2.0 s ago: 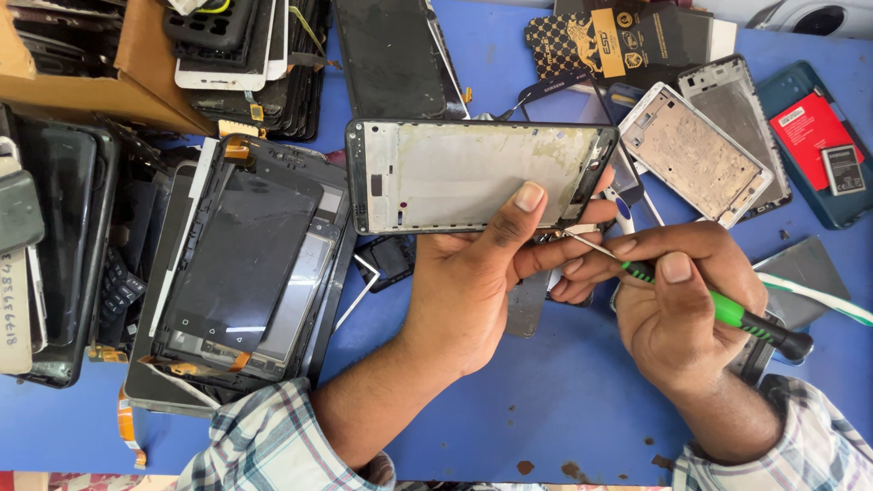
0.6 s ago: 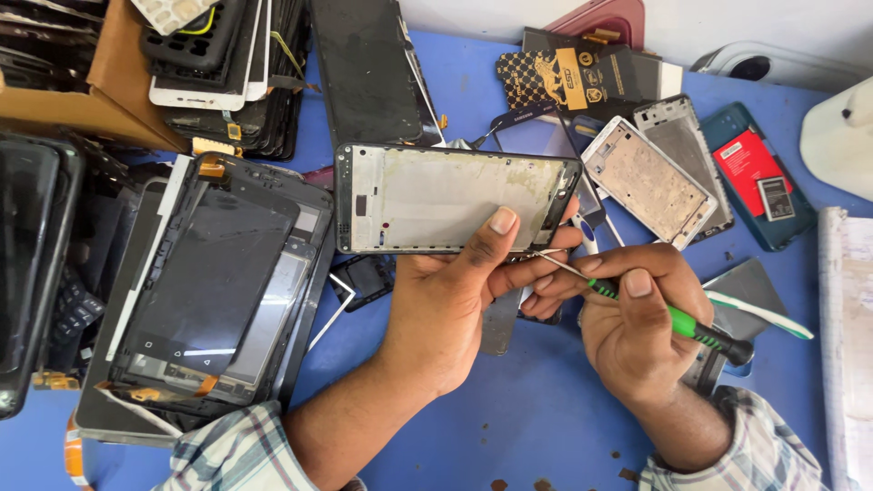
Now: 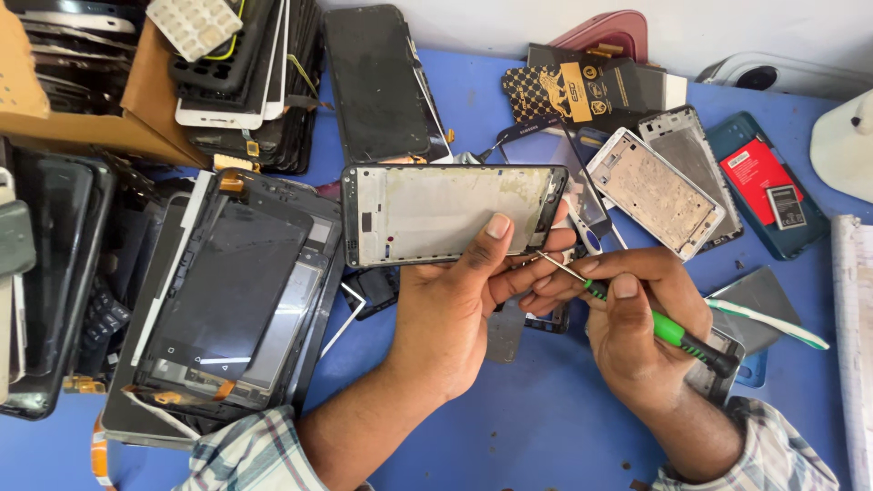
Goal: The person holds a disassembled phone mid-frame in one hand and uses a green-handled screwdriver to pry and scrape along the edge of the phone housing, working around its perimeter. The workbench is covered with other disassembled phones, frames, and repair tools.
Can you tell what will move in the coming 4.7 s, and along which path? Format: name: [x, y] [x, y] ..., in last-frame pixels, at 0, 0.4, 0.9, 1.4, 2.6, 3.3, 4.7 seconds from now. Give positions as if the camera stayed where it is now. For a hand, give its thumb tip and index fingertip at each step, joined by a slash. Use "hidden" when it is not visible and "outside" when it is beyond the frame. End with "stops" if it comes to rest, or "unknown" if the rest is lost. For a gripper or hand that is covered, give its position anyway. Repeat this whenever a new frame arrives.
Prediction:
black-edged silver phone mid-frame: [453, 214] [449, 210] [443, 206] [449, 210] [449, 205] [465, 212] [433, 197]
green-handled screwdriver: [647, 316] [645, 314] [642, 312] [639, 304] [651, 322] [619, 287] [641, 281]
left hand: [502, 218]/[527, 202] [496, 215]/[526, 202] [488, 212]/[516, 201] [496, 214]/[521, 202] [496, 209]/[526, 194] [512, 227]/[519, 208] [488, 211]/[509, 197]
right hand: [628, 285]/[600, 267] [626, 281]/[593, 265] [621, 275]/[593, 262] [616, 271]/[588, 261] [629, 287]/[596, 279] [545, 279]/[565, 255] [598, 253]/[591, 246]

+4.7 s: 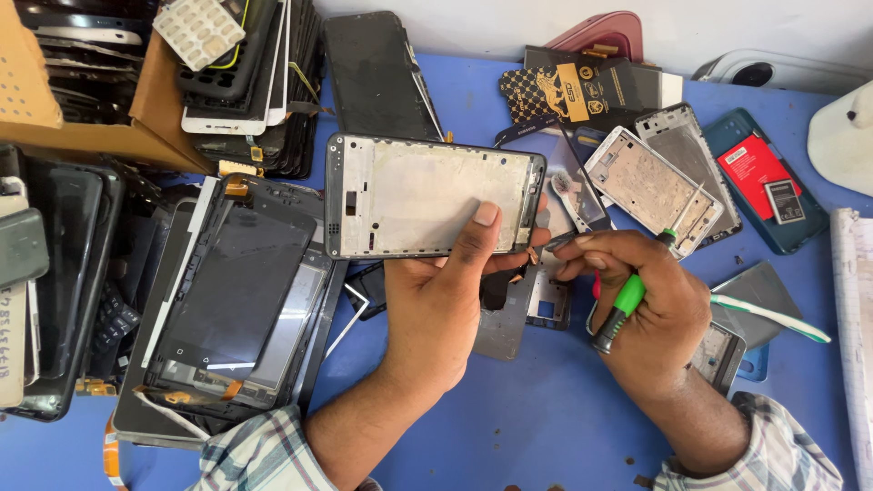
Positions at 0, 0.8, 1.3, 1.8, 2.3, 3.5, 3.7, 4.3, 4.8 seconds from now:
black-edged silver phone mid-frame: [434, 198] [443, 210] [444, 213] [451, 218] [446, 212] [450, 211] stops
green-handled screwdriver: [641, 276] [643, 288] [641, 340] [630, 335] [617, 339] [636, 341] [635, 343] [642, 343] [642, 341]
left hand: [488, 210]/[508, 196] [495, 216]/[526, 203] [497, 218]/[524, 214] [498, 219]/[530, 204] [493, 213]/[527, 197] [496, 215]/[531, 199] [497, 215]/[534, 201] [500, 224]/[522, 205] [503, 223]/[531, 203]
right hand: [597, 249]/[590, 243] [583, 255]/[601, 249] [670, 379]/[601, 270] [613, 311]/[585, 269] [596, 304]/[572, 275] [618, 316]/[588, 277] [619, 317]/[586, 282] [629, 314]/[597, 280] [625, 317]/[596, 278]

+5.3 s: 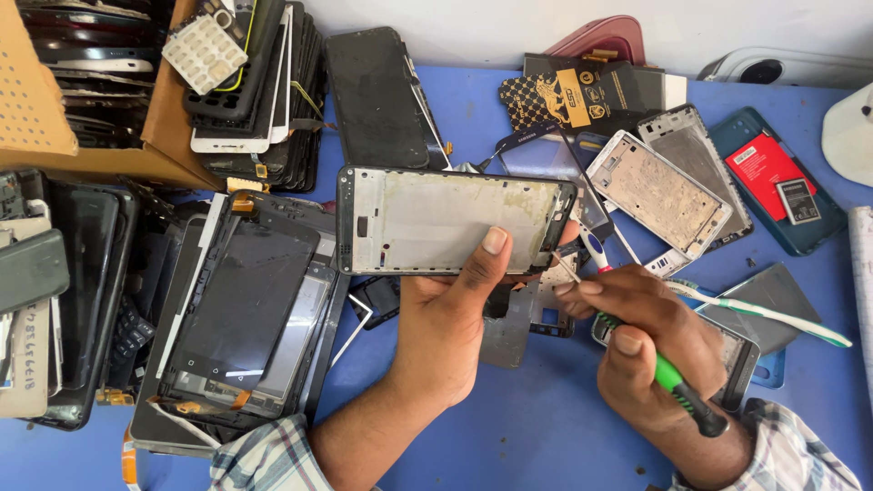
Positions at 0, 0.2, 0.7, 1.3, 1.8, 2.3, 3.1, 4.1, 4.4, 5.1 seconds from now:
black-edged silver phone mid-frame: [454, 222] [453, 222] [460, 228] [466, 227] [469, 237] [464, 245] [462, 246] [457, 245] [455, 252] [462, 245]
green-handled screwdriver: [647, 351] [636, 357] [654, 377] [649, 361] [657, 347] [645, 343] [642, 357] [622, 350] [619, 350] [636, 348]
left hand: [500, 233]/[531, 215] [501, 235]/[528, 213] [509, 243]/[530, 224] [517, 249]/[524, 235] [523, 263]/[529, 241] [521, 275]/[525, 259] [515, 270]/[520, 243] [507, 262]/[513, 251] stops
right hand: [626, 334]/[599, 288] [620, 333]/[591, 292] [667, 363]/[598, 310] [646, 342]/[608, 288] [642, 313]/[627, 281] [618, 306]/[621, 280] [610, 306]/[601, 295] [581, 297]/[583, 287] [577, 294]/[584, 284] [596, 302]/[586, 289]

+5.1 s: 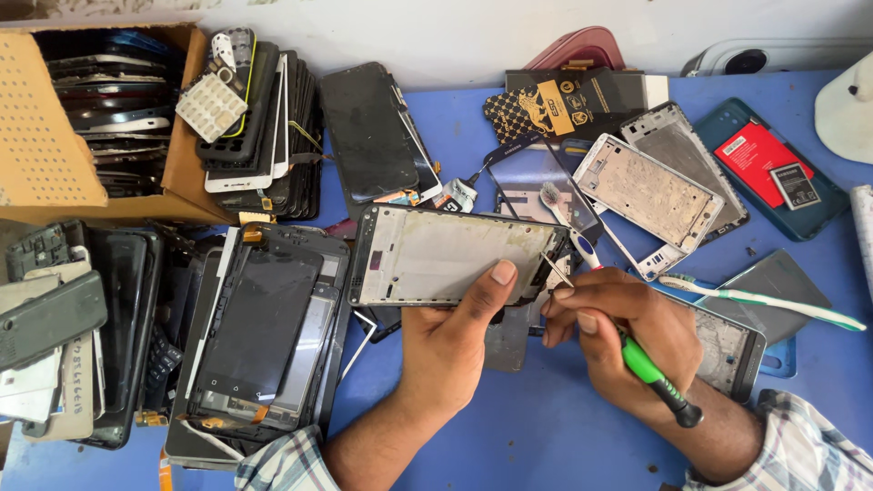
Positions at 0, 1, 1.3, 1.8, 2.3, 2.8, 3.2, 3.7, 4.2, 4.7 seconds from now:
black-edged silver phone mid-frame: [456, 258] [464, 263] [467, 258] [470, 266] [481, 268] [479, 270] [480, 286] [482, 292] [484, 293] [477, 287]
green-handled screwdriver: [628, 345] [669, 348] [635, 339] [644, 351] [669, 352] [664, 358] [661, 370] [671, 373] [667, 367] [670, 359]
left hand: [501, 271]/[510, 259] [515, 277]/[522, 264] [516, 273]/[525, 261] [518, 279]/[530, 264] [528, 287]/[540, 268] [526, 286]/[542, 268] [533, 298]/[547, 280] [534, 301]/[547, 278] [534, 299]/[547, 277] [528, 296]/[538, 277]
right hand: [586, 304]/[577, 292] [643, 304]/[597, 299] [599, 299]/[584, 282] [614, 308]/[589, 297] [663, 323]/[599, 315] [653, 316]/[591, 327] [667, 339]/[604, 316] [665, 324]/[600, 327] [656, 317]/[597, 333] [647, 310]/[599, 341]

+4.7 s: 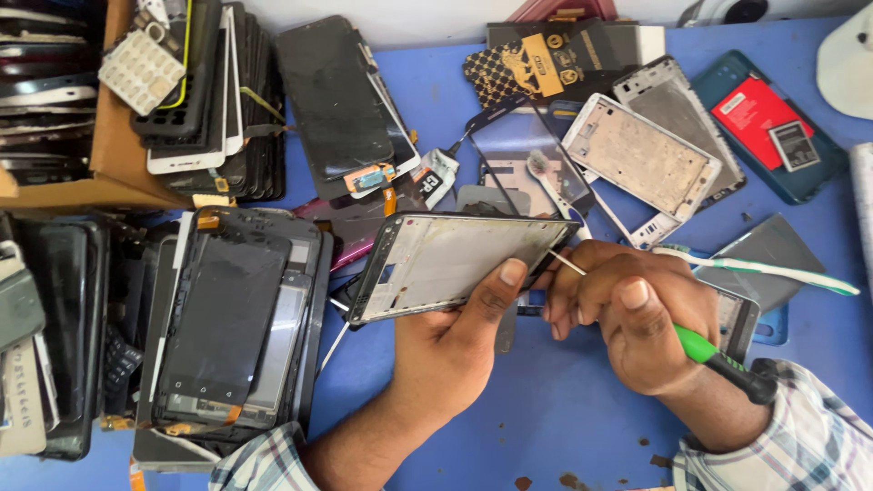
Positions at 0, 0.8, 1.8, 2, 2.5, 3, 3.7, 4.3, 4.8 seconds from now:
black-edged silver phone mid-frame: [460, 263] [462, 252] [438, 215] [441, 222] [448, 240] [451, 248] [448, 262] [430, 223] [430, 210]
green-handled screwdriver: [670, 331] [680, 308] [632, 308] [631, 311] [614, 302] [615, 311] [631, 304] [610, 331] [630, 311]
left hand: [515, 270]/[525, 249] [514, 266]/[523, 248] [485, 231]/[492, 208] [490, 233]/[500, 213] [505, 241]/[508, 217] [510, 250]/[512, 227] [504, 256]/[508, 234] [491, 227]/[503, 209] [489, 221]/[499, 203]
right hand: [644, 280]/[593, 315] [631, 255]/[609, 314] [591, 274]/[610, 230] [575, 263]/[590, 236] [544, 255]/[556, 237] [544, 254]/[569, 247] [547, 263]/[560, 247] [529, 314]/[549, 274] [589, 271]/[586, 235]

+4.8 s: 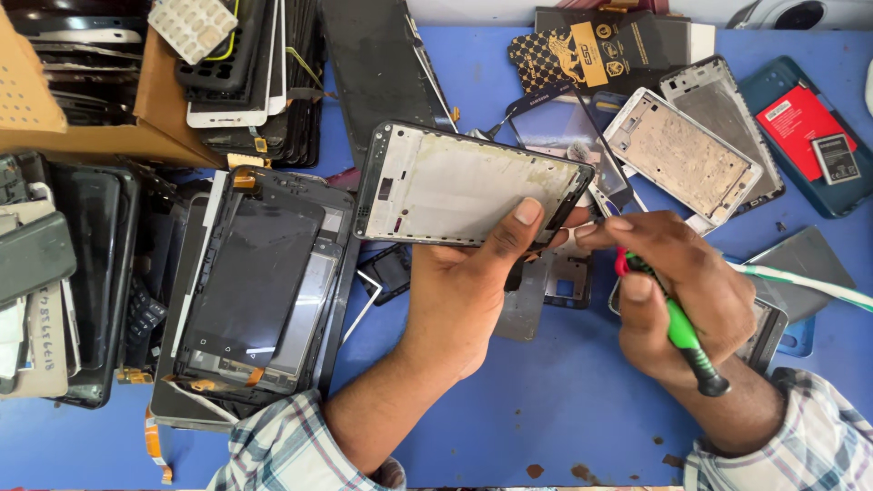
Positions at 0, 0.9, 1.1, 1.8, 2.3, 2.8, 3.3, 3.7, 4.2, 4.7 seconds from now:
black-edged silver phone mid-frame: [471, 190] [475, 200] [479, 203] [479, 206] [488, 227] [473, 230] [480, 218] [470, 204] [414, 204] [402, 206]
green-handled screwdriver: [668, 307] [640, 305] [646, 301] [647, 303] [649, 305] [642, 303] [689, 313] [692, 313] [628, 300] [609, 313]
left hand: [532, 205]/[541, 188] [535, 217]/[540, 196] [539, 218]/[545, 201] [538, 219]/[545, 205] [545, 230]/[549, 206] [537, 229]/[539, 211] [548, 239]/[554, 219] [541, 232]/[540, 217] [498, 214]/[490, 178] [479, 223]/[462, 186]
right hand: [630, 264]/[628, 227] [586, 255]/[604, 241] [593, 250]/[611, 238] [593, 253]/[612, 241] [595, 250]/[608, 236] [589, 252]/[604, 237] [643, 257]/[623, 251] [649, 269]/[620, 254] [552, 292]/[608, 230] [558, 272]/[581, 253]

